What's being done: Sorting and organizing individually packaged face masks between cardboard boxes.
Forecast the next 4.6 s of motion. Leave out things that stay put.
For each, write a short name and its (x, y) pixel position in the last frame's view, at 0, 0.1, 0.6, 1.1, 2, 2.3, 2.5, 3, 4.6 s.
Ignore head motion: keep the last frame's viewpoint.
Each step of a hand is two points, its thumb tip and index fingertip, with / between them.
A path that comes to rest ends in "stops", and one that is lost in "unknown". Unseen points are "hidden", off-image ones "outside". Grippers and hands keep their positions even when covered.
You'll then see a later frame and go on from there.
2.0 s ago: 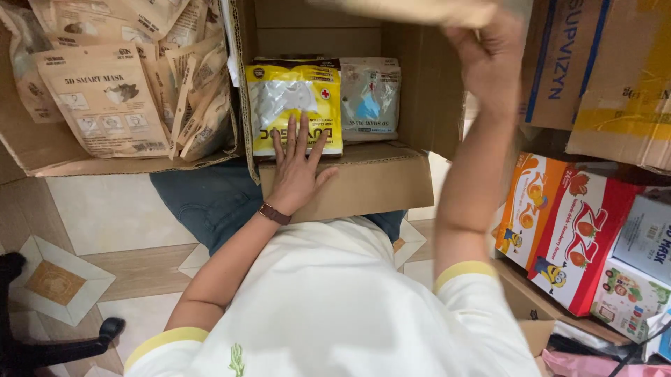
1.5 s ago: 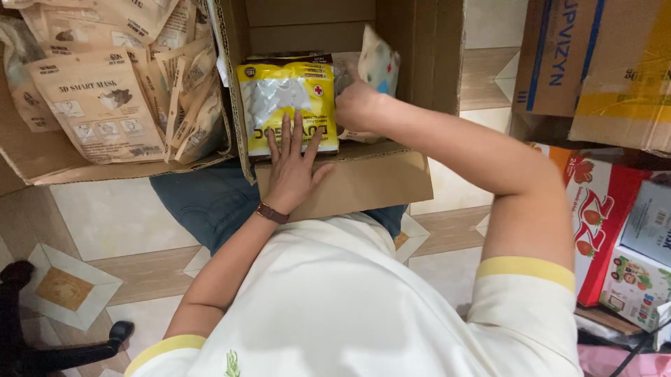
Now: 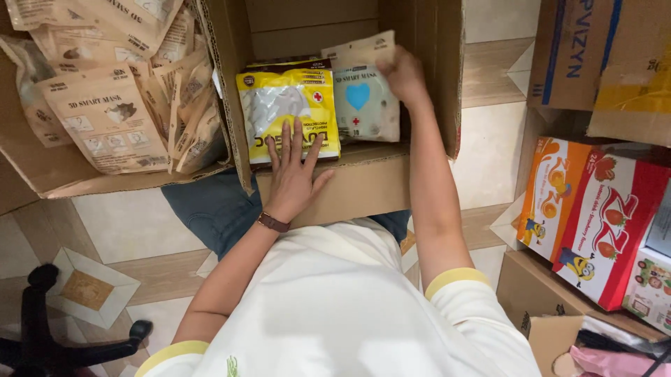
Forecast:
beige mask packet with blue heart: (363, 90) (365, 90) (365, 93) (363, 101) (373, 106) stops
beige 5D Smart Mask packet: (131, 19) (131, 19) (131, 19) (131, 19) (131, 19) outside outside (21, 27) hidden
left hand: (331, 171)/(320, 134) (332, 171)/(320, 134) (330, 171)/(320, 133) (330, 172)/(318, 135) (127, 22)/outside (144, 38)/(124, 14) (147, 24)/(136, 7) (103, 94)/(64, 77) (82, 49)/(89, 64)
right hand: (381, 61)/(391, 47) (382, 65)/(386, 57) (368, 115)/(344, 56) (356, 128)/(343, 63) (379, 114)/(375, 106) (378, 114)/(374, 108) (377, 115)/(374, 110) (370, 113)/(366, 105) (376, 131)/(369, 109)

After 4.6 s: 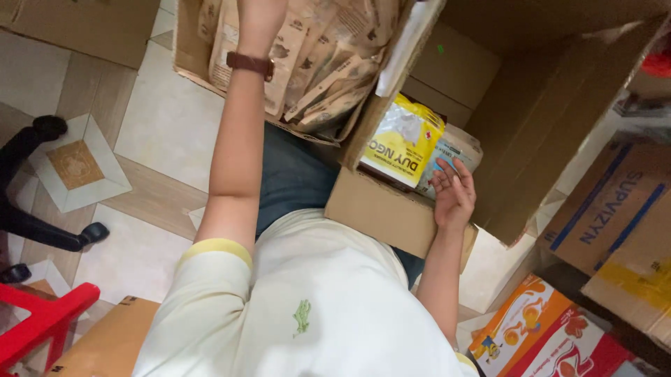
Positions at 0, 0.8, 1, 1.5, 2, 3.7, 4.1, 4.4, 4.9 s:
beige mask packet with blue heart: hidden (305, 19) (425, 47) (446, 154) (548, 138) (454, 154) (506, 113) (459, 154) (454, 158)
left hand: outside (278, 22)/(277, 26) (330, 91)/(336, 68) (405, 179)/(433, 181) (393, 214)/(414, 180) (394, 209)/(407, 181) stops
right hand: (455, 180)/(456, 161) (454, 178)/(455, 161) (458, 183)/(455, 165) (456, 184)/(458, 157) (557, 157)/(586, 145) (460, 140)/(463, 124) (547, 114)/(545, 109) (467, 126)/(473, 118) (421, 177)/(449, 118)

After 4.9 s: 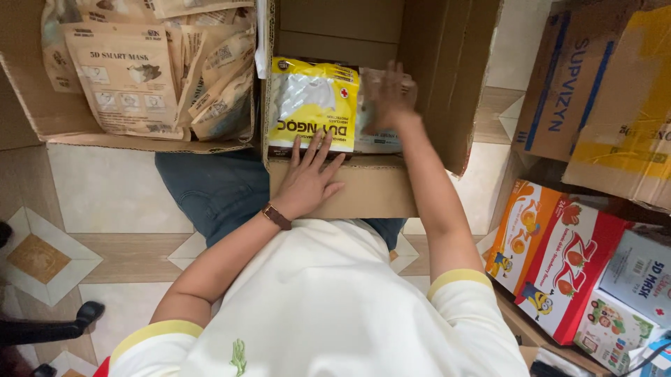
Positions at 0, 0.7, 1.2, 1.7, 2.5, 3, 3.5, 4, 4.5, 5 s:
beige mask packet with blue heart: (384, 109) (387, 108) (374, 123) stops
beige mask packet with blue heart: hidden hidden hidden (206, 67) (202, 70) (318, 89) (393, 99) (380, 96) (370, 96) (360, 106)
left hand: (342, 187)/(342, 155) (344, 163)/(342, 124) (337, 187)/(338, 148) (173, 41)/(157, 28) (203, 96)/(180, 93) (304, 184)/(312, 173) (324, 160)/(328, 152) (353, 148)/(357, 142) (342, 146)/(340, 131) (348, 150)/(342, 132)
right hand: (365, 138)/(368, 67) (364, 132)/(359, 97) (362, 132)/(374, 89) (397, 119)/(397, 110) (403, 118)/(400, 112) (419, 133)/(392, 108) (422, 140)/(412, 113) (381, 149)/(387, 124) (366, 147)/(365, 140) (375, 144)/(371, 135)

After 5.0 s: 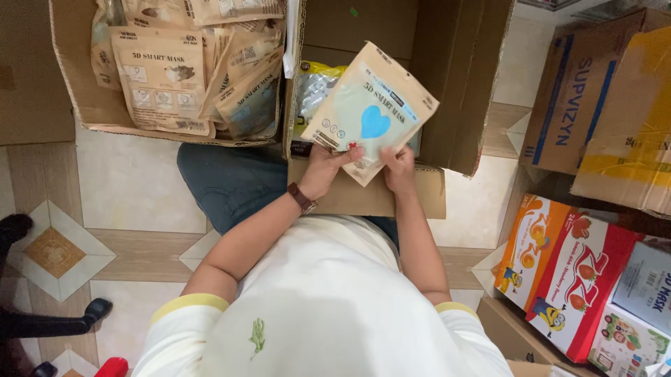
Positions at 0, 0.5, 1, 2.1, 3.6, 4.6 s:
beige mask packet with blue heart: (371, 113) (379, 111) (445, 100) (391, 134) (413, 111) (402, 120)
left hand: (359, 152)/(354, 136) (352, 143)/(356, 135) (351, 139)/(356, 121) (352, 110)/(369, 126) (357, 182)/(352, 150) (356, 183)/(352, 149)
right hand: (385, 150)/(380, 142) (394, 135)/(391, 125) (453, 126)/(462, 109) (404, 150)/(404, 138) (429, 109)/(461, 79) (390, 147)/(416, 108)

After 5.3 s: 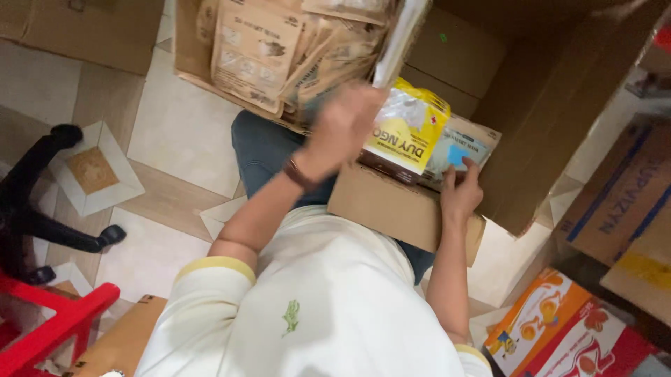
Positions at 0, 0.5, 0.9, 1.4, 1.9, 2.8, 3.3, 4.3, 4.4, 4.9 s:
beige mask packet with blue heart: (330, 84) (339, 91) (340, 37) (451, 179) (459, 158) (418, 178) (449, 158) (505, 142) stops
left hand: (373, 112)/(382, 96) (319, 91)/(309, 84) (279, 59)/(267, 33) (411, 187)/(387, 194) (410, 183)/(414, 122) (425, 139)/(422, 123) (426, 120)/(425, 75) (392, 199)/(399, 171) stops
right hand: (452, 168)/(464, 159) (456, 169)/(460, 161) (454, 170)/(455, 163) (520, 186)/(479, 152) (479, 185)/(471, 161) (429, 188)/(428, 166) (459, 184)/(467, 161) (505, 151)/(542, 129) stops

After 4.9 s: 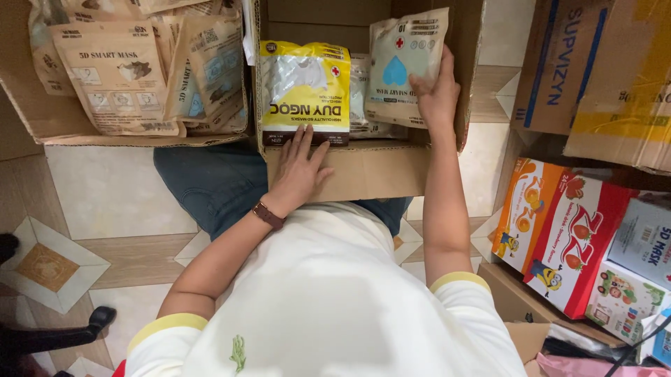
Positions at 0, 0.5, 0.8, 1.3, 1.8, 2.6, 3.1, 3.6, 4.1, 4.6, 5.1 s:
beige mask packet with blue heart: (404, 70) (384, 94) stops
beige mask packet with blue heart: (218, 67) (218, 67) (218, 67) (218, 67) (218, 67) (218, 67) (218, 67) (218, 69) (289, 106) (328, 84) (307, 118)
left hand: (331, 170)/(326, 142) (332, 172)/(327, 143) (332, 172)/(327, 144) (331, 172)/(326, 144) (330, 171)/(326, 145) outside/(296, 365) (214, 74)/(184, 39) (211, 78)/(186, 58) (261, 137)/(249, 154) (272, 120)/(271, 123) (269, 93)/(282, 85)
right hand: (412, 79)/(439, 42) (392, 98)/(409, 80) (397, 108)/(400, 109) (377, 131)/(385, 123) (367, 135)/(364, 83) (372, 119)/(385, 85) (388, 117)/(399, 90) (387, 118)/(395, 95) (389, 117)/(371, 108) (364, 130)/(360, 119) (351, 158)/(345, 131)

